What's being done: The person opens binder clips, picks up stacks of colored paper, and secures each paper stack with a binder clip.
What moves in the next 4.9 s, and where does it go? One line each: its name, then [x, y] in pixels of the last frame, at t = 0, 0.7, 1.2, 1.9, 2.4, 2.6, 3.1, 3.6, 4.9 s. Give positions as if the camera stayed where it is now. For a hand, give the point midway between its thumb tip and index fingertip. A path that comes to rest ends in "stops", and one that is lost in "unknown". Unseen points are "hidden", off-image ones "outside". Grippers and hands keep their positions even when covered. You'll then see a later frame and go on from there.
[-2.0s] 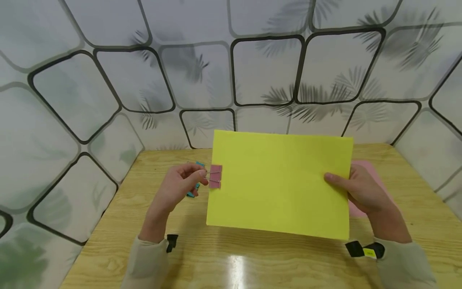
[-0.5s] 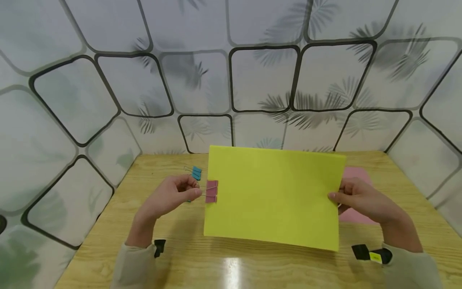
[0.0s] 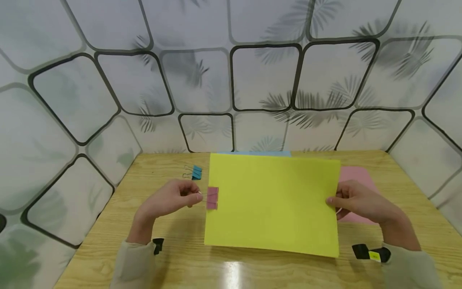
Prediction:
yellow paper stack: [274, 205] [271, 213] [268, 216] [267, 218] [268, 223] [267, 224] [268, 229] [265, 233] [265, 238]
pink binder clip: [212, 198] [214, 210] [213, 211] [213, 213] [214, 217] [214, 219] [214, 223] [212, 226] [212, 229]
left hand: [200, 198] [204, 211] [204, 213] [203, 215] [205, 218] [203, 220] [201, 225] [201, 228] [205, 228]
right hand: [331, 203] [331, 214] [329, 214] [315, 207] [319, 213] [317, 213] [317, 217] [313, 220] [314, 225]

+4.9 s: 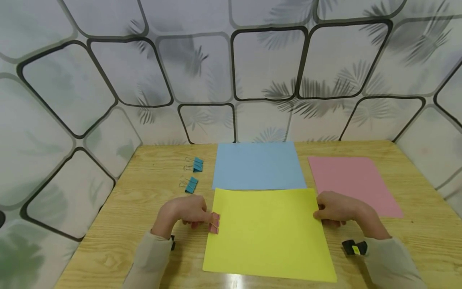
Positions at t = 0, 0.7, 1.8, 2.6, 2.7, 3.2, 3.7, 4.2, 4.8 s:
left hand: [207, 223] [210, 221] [211, 220] [210, 219] [210, 219] [210, 218] [210, 217] [208, 214] [204, 200]
right hand: [318, 219] [318, 218] [318, 218] [317, 216] [317, 216] [316, 215] [316, 215] [311, 207] [277, 165]

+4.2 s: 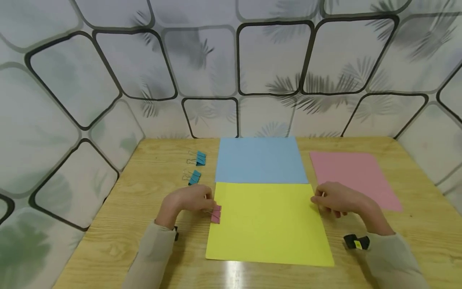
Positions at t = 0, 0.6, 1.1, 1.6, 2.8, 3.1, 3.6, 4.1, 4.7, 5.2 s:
teal binder clip: [195, 177] [195, 177] [195, 177] [195, 177] [195, 177] [195, 178] [194, 182] [192, 169] [189, 146] [190, 142]
left hand: [212, 207] [208, 194] [205, 195] [205, 195] [194, 172] [188, 173] [184, 180] [181, 168] [183, 153] [189, 152]
right hand: [313, 202] [280, 160] [267, 154] [267, 161] stops

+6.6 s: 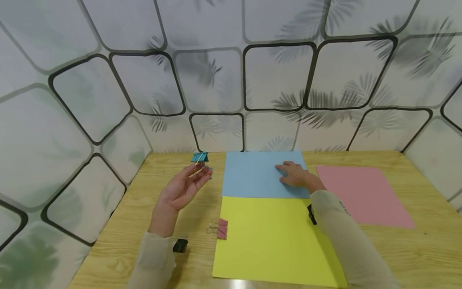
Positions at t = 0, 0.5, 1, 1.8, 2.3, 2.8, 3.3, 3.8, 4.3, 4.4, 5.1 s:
light blue paper stack: [266, 173] [266, 173] [266, 173] [266, 173] [265, 173] [264, 174] [267, 174] [267, 173] [273, 168] [275, 166] [285, 156]
right hand: [278, 171] [280, 172] [286, 169] [292, 168] [293, 170] [294, 171] [301, 171] [304, 170] [307, 159] [309, 155] [325, 160]

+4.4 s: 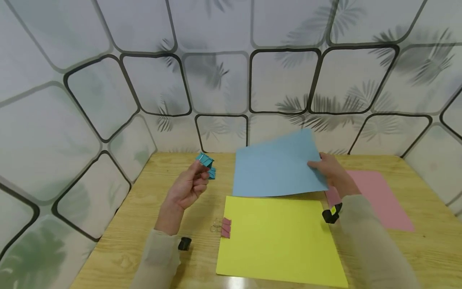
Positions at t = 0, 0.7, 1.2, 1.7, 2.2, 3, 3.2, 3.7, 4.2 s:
light blue paper stack: [278, 167] [289, 158] [293, 158] [297, 159] [296, 160] [291, 162] [290, 163] [289, 165] [287, 172]
teal binder clip: [206, 161] [209, 162] [210, 153] [217, 160] [218, 163] [222, 165] [224, 167] [227, 171] [231, 176]
left hand: [202, 164] [205, 166] [207, 160] [213, 164] [213, 168] [216, 170] [218, 171] [219, 177] [220, 181]
right hand: [311, 157] [327, 162] [332, 162] [336, 163] [336, 162] [330, 162] [329, 162] [328, 163] [326, 165]

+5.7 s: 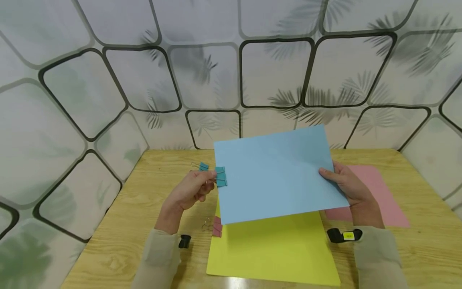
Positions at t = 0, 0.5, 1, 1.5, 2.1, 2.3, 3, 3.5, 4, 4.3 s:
light blue paper stack: [275, 174] [275, 176] [281, 178] [279, 174] [280, 173] [279, 173] [278, 173] [280, 163] [278, 154] [277, 154]
teal binder clip: [221, 177] [220, 178] [225, 180] [221, 176] [222, 174] [221, 174] [222, 172] [226, 161] [222, 153] [223, 152]
left hand: [211, 181] [213, 177] [215, 183] [211, 179] [211, 175] [210, 175] [211, 170] [215, 160] [213, 154] [213, 153]
right hand: [317, 163] [317, 173] [324, 174] [323, 172] [322, 173] [321, 172] [322, 172] [322, 164] [319, 155] [317, 154]

